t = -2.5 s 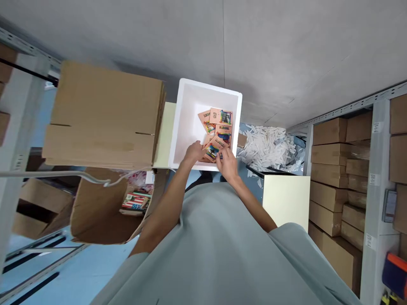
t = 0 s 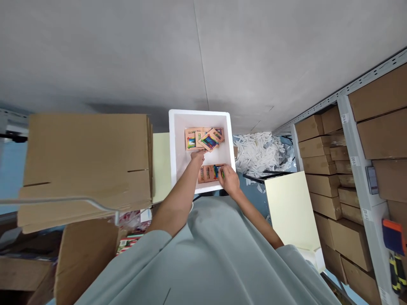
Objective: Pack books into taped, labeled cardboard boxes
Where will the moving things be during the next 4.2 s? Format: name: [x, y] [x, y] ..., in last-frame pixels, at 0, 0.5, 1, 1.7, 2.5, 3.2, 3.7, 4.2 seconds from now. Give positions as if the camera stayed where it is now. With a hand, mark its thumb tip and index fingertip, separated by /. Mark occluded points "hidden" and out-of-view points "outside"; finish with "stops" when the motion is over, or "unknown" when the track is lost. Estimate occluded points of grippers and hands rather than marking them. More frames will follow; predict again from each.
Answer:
pink book with colorful framed cover: hidden [206, 151] [248, 165] [310, 254] [350, 299] [383, 286] [397, 274] outside
left hand: [206, 143]/[204, 145] [208, 166]/[204, 167] [241, 178]/[238, 176] [299, 267]/[286, 244] outside/[327, 282] [379, 282]/[369, 263] [394, 276]/[383, 266] outside/[390, 249]
right hand: [220, 171]/[218, 172] [231, 161]/[225, 162] [260, 177]/[256, 178] [320, 284]/[306, 270] outside/[341, 304] outside/[378, 287] [400, 290]/[391, 275] outside/[406, 279]

